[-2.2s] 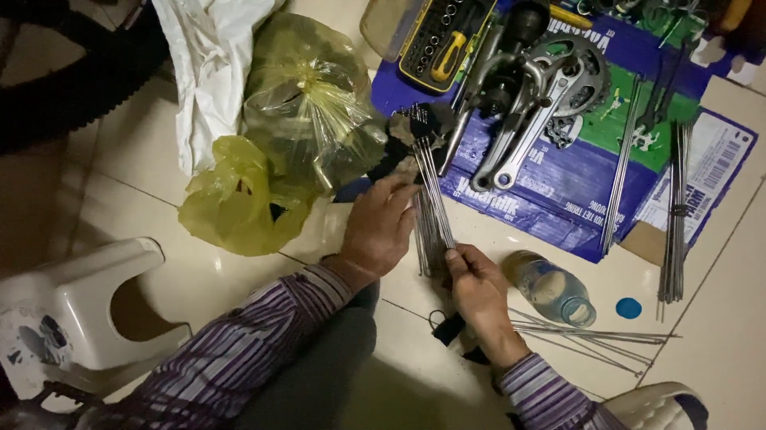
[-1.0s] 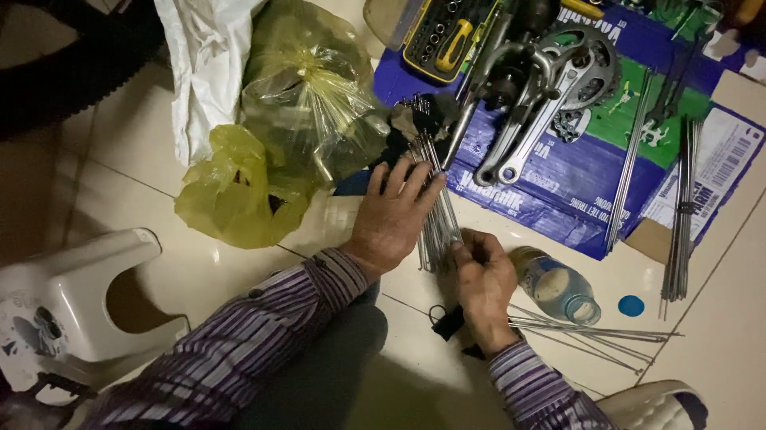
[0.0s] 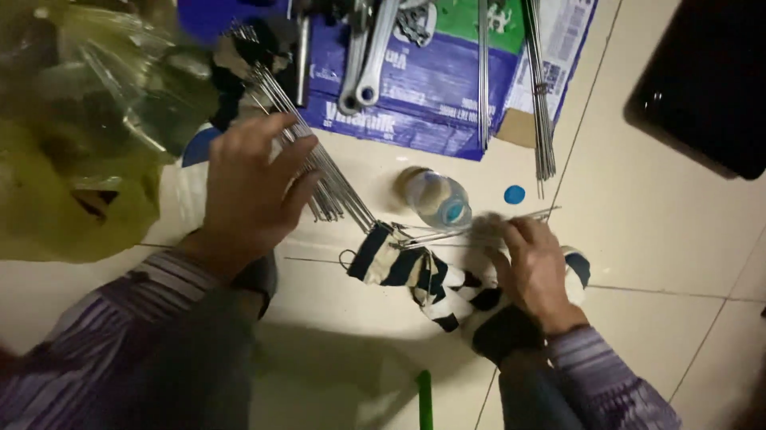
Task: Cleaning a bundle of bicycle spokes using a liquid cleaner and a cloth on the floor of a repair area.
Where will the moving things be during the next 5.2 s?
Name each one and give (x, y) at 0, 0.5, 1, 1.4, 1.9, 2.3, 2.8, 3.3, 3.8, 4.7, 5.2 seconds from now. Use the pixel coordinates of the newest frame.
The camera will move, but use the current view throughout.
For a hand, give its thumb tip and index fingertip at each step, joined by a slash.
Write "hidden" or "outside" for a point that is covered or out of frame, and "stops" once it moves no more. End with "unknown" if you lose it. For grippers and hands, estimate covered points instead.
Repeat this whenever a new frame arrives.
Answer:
bundle of metal spokes: (476, 232) (483, 245) (471, 238) (479, 287) (512, 288) (501, 301) (527, 244) (570, 244) (554, 243) (471, 219) (462, 217)
black and white striped cloth: (421, 275) (421, 275) (421, 275) (429, 273) (433, 280) (436, 265) (437, 277) (434, 272) (425, 278) stops
left hand: (324, 175)/(320, 140) (332, 163)/(339, 142) (339, 201)/(344, 190) (413, 302)/(400, 294) (422, 302)/(419, 305) (431, 305)/(436, 311) (416, 281)/(422, 275) (411, 270)/(417, 269) (442, 234)/(449, 170) (441, 225)/(461, 188) (439, 227)/(460, 189)
right hand: (487, 254)/(491, 227) (490, 248)/(484, 241) (477, 265)/(467, 230) (474, 313)/(459, 295) (456, 306)/(451, 284) (494, 323)/(475, 299) (517, 256)/(515, 248) (559, 239)/(569, 222) (646, 266)/(618, 289) (450, 229)/(453, 217) (456, 231)/(455, 214)

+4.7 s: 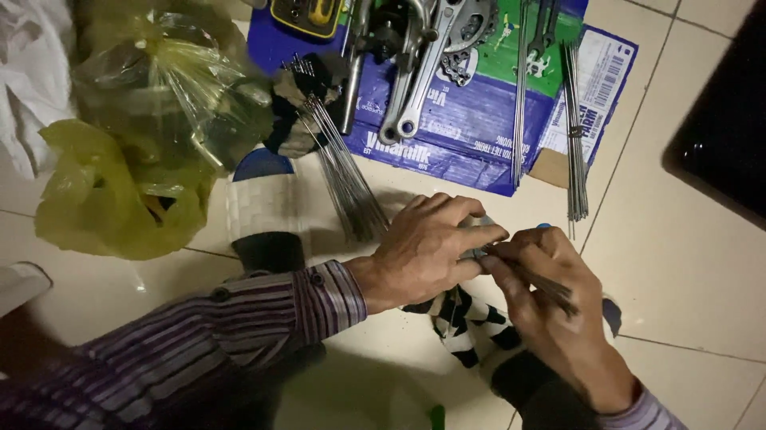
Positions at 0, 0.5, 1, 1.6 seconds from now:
bundle of metal spokes: (515, 265) (508, 263) (526, 280) (554, 313)
right hand: (490, 271)/(494, 260) (497, 274)/(497, 258) (524, 303)/(526, 294) (577, 374)/(570, 349)

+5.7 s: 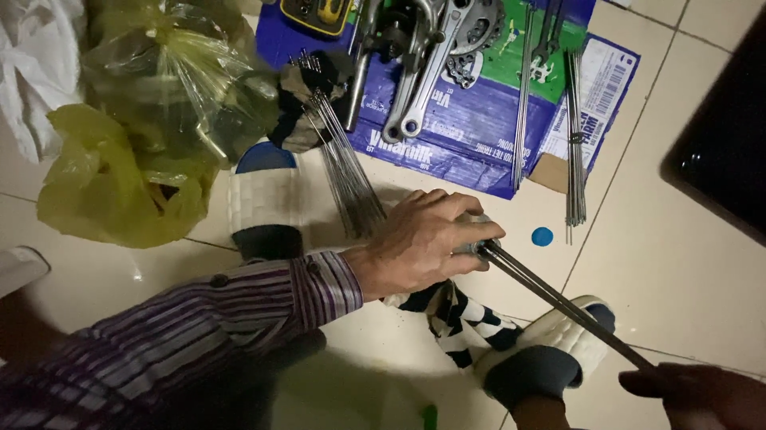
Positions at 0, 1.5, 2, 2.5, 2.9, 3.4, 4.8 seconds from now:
bundle of metal spokes: hidden hidden hidden (471, 262) (365, 230) (346, 177) (348, 166)
left hand: (487, 265)/(502, 230) (486, 264)/(502, 231) (488, 270)/(494, 218) (496, 268)/(516, 281) (372, 212)/(381, 223) (361, 180)/(362, 188) (353, 160)/(342, 167)

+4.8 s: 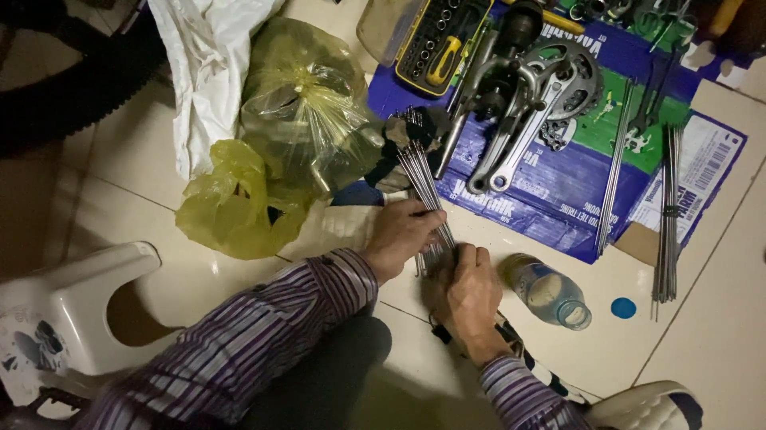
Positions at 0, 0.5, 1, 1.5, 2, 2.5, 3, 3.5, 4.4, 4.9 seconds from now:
bundle of metal spokes: (433, 213) (431, 212) (424, 216) (422, 212) (421, 213) (416, 213) (427, 224) (446, 223) (448, 221) (441, 217)
blue bottle cap: (624, 308) (624, 308) (624, 308) (624, 308) (624, 308) (624, 308) (624, 308) (624, 308) (634, 309) (575, 314)
left hand: (442, 209)/(428, 212) (449, 211)/(424, 208) (432, 210)/(434, 211) (434, 212)/(433, 207) (441, 212)/(437, 211) (430, 212)/(434, 212) (430, 221)/(437, 221) (447, 215)/(450, 217) (458, 244)/(442, 232) (440, 235)/(447, 245)
right hand: (449, 269)/(461, 254) (444, 281)/(449, 248) (439, 259)/(439, 249) (434, 260)/(435, 252) (440, 250)/(433, 253) (433, 258)/(432, 254) (429, 312)/(437, 270) (615, 356)/(628, 336) (623, 315)/(642, 299) (581, 340)/(583, 303)

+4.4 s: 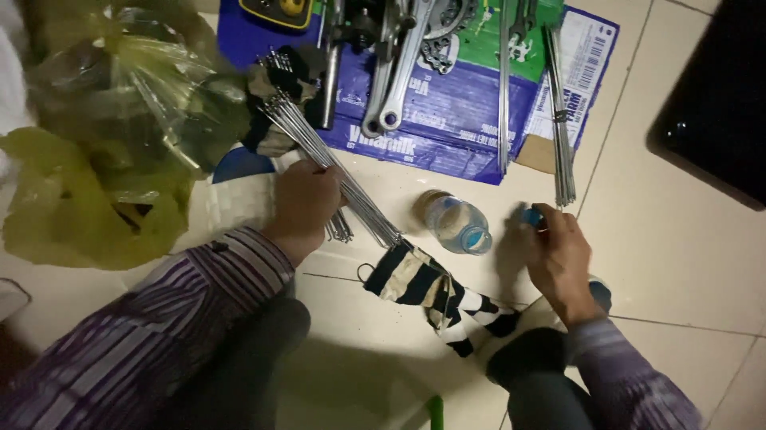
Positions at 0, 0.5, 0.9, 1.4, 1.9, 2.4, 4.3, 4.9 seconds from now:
bundle of metal spokes: (334, 171) (309, 170) stops
clear plastic bottle: (455, 222) (455, 222) (455, 222) (455, 225) (455, 229) (456, 229) outside outside
blue bottle cap: (533, 217) (467, 238) (460, 237) (462, 239) (466, 242) (461, 241) outside outside
left hand: (360, 193)/(343, 183) (333, 188)/(345, 197) (361, 220)/(352, 203) (441, 256)/(471, 197) (462, 262)/(472, 203) (441, 256)/(471, 201) outside (214, 29)/outside
right hand: (523, 226)/(537, 207) (477, 262)/(471, 226) (471, 254)/(464, 225) (476, 254)/(469, 226) (467, 249)/(486, 240) (470, 251)/(468, 226) (595, 279)/(612, 256) (520, 299)/(533, 278)

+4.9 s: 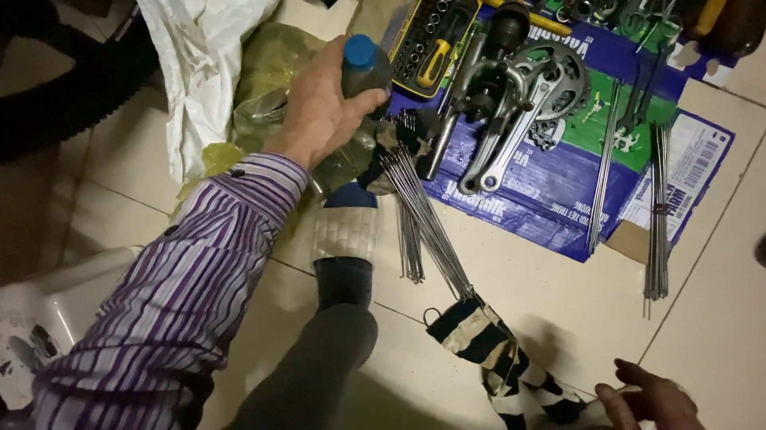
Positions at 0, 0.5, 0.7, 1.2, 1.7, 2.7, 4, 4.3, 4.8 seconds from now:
bundle of metal spokes: (431, 225) (431, 225) (420, 211) (413, 211) (416, 234) (408, 228) (400, 219) (408, 225) (404, 218)
left hand: (376, 99)/(357, 40) (368, 142)/(344, 109) (413, 229)/(410, 230) (447, 230)/(424, 229) (440, 222)/(445, 219) (440, 223)/(434, 228) (435, 211)/(426, 225) (422, 209)/(425, 213) (417, 215)/(431, 206)
right hand: (601, 395)/(620, 377) (466, 295)/(477, 255) (431, 270)/(455, 243) (438, 268)/(436, 263) (442, 266)/(428, 274) (440, 262)/(428, 278) (448, 264)/(436, 269) (450, 262)/(438, 268) (447, 269)/(435, 271)

